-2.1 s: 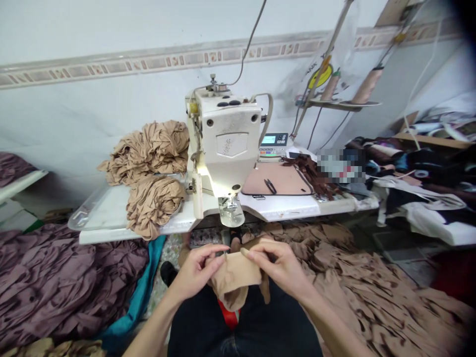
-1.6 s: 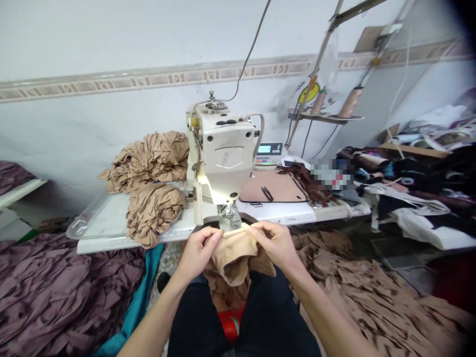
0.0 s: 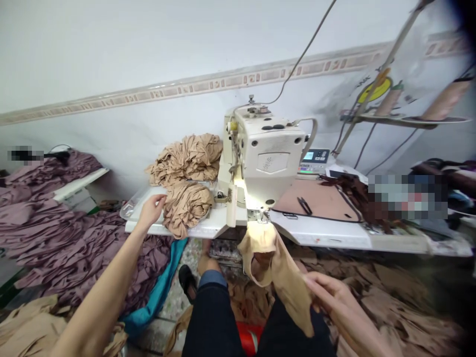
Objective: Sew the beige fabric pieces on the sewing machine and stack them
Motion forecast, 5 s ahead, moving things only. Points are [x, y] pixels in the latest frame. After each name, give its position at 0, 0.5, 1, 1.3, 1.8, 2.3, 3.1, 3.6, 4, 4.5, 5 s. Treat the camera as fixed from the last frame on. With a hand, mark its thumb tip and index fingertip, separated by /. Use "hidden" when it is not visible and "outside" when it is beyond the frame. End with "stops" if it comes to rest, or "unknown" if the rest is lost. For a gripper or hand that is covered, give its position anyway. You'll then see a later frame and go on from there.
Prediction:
beige fabric piece: hidden [173, 191] [232, 292] [252, 313] [261, 302] [261, 280] [269, 247] [258, 254] [245, 247] [271, 308] [271, 312]
left hand: [167, 198]/[167, 199] [167, 194]/[164, 197] [228, 271]/[228, 268] [246, 311]/[243, 320] [253, 283]/[256, 275] [247, 255]/[253, 261] [257, 218]/[248, 218] [241, 237]/[238, 240] [228, 231]/[226, 230] [254, 280]/[254, 277] [253, 289]/[255, 283]
right hand: [302, 277]/[300, 289] [332, 294]/[329, 289] [219, 309]/[225, 303] [255, 309]/[254, 315] [271, 280]/[272, 293] [278, 254]/[274, 261] [283, 221]/[281, 230] [290, 256]/[285, 259] [255, 251]/[248, 256] [266, 309]/[291, 328] [273, 286]/[276, 301]

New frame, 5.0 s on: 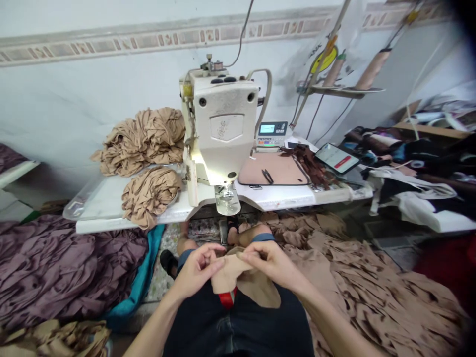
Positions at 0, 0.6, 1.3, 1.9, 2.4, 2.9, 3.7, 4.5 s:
beige fabric piece: [239, 276] [235, 242] [238, 221] [237, 243] [244, 237] hidden hidden hidden
beige fabric piece: hidden hidden hidden hidden hidden [123, 196] [224, 263] [226, 274]
left hand: [223, 261]/[225, 255] [215, 224]/[221, 230] [220, 195]/[211, 196] [189, 214]/[189, 211] [120, 207]/[118, 208] [108, 192]/[113, 196] [222, 259]/[219, 243] [222, 255]/[226, 247]
right hand: [240, 254]/[244, 265] [241, 216]/[239, 223] [244, 193]/[244, 204] [257, 245]/[258, 256] [270, 249]/[269, 248] unknown

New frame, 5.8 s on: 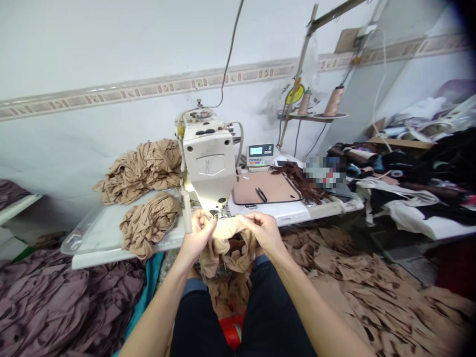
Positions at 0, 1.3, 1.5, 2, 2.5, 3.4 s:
beige fabric piece: [228, 244] [234, 293] [242, 330] [233, 292] [231, 264] [235, 275]
left hand: [217, 217]/[210, 219] [221, 273]/[223, 271] [248, 315]/[244, 319] [220, 274]/[227, 271] [215, 244]/[218, 251] [214, 249]/[220, 253]
right hand: [237, 217]/[239, 222] [235, 288]/[247, 303] [241, 315]/[255, 329] [238, 266]/[243, 279] [237, 237]/[238, 245] [242, 239]/[244, 248]

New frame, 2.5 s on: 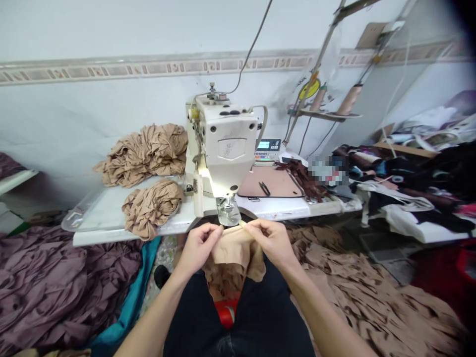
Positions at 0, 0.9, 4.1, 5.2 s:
beige fabric piece: [237, 250] [241, 259] hidden hidden
beige fabric piece: hidden hidden [221, 267] [227, 278]
left hand: [222, 230]/[223, 237] [221, 234]/[226, 239] [215, 260]/[215, 258] [222, 259]/[224, 253]

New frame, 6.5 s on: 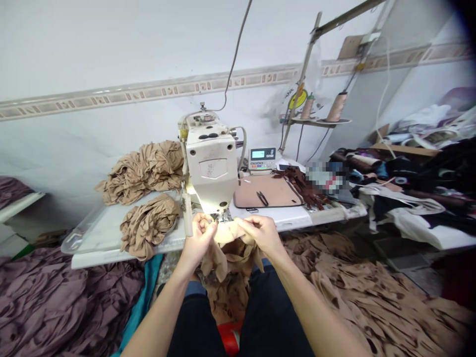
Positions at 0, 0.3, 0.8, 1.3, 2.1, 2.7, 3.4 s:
beige fabric piece: [229, 246] [227, 253] [209, 253] [238, 285] [233, 315] [229, 289] [234, 264]
left hand: [218, 220]/[211, 222] [212, 227]/[208, 232] [198, 236]/[196, 240] [218, 279]/[215, 280] [222, 299]/[219, 307] [212, 271]/[219, 262] [214, 242]/[215, 252]
right hand: [236, 219]/[243, 230] [241, 228]/[241, 235] [216, 257]/[207, 260] [238, 281]/[244, 296] [235, 301]/[244, 309] [236, 264]/[240, 276] [241, 234]/[246, 246]

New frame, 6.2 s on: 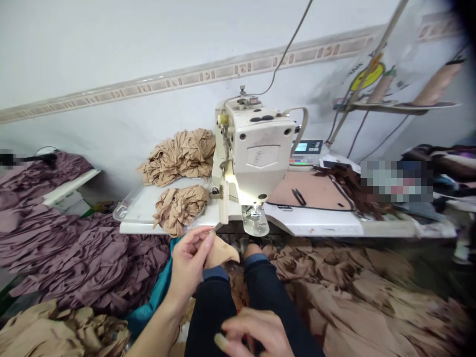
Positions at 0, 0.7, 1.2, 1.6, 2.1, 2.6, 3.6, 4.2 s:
beige fabric piece: [219, 252] [269, 312] [263, 293] [261, 269] [262, 259] [266, 243] [241, 250] [268, 337]
left hand: [212, 237]/[211, 231] [248, 302]/[244, 311] [248, 273]/[249, 264] [241, 251]/[246, 258] [248, 225]/[242, 233] [253, 212]/[244, 210] [230, 233]/[228, 242] [271, 309]/[257, 325]
right hand: [224, 344]/[219, 337] [265, 289]/[280, 298] [271, 272]/[276, 284] [273, 251]/[273, 263] [275, 226]/[277, 236] [280, 213]/[281, 224] [252, 249]/[248, 260] [267, 325]/[276, 337]

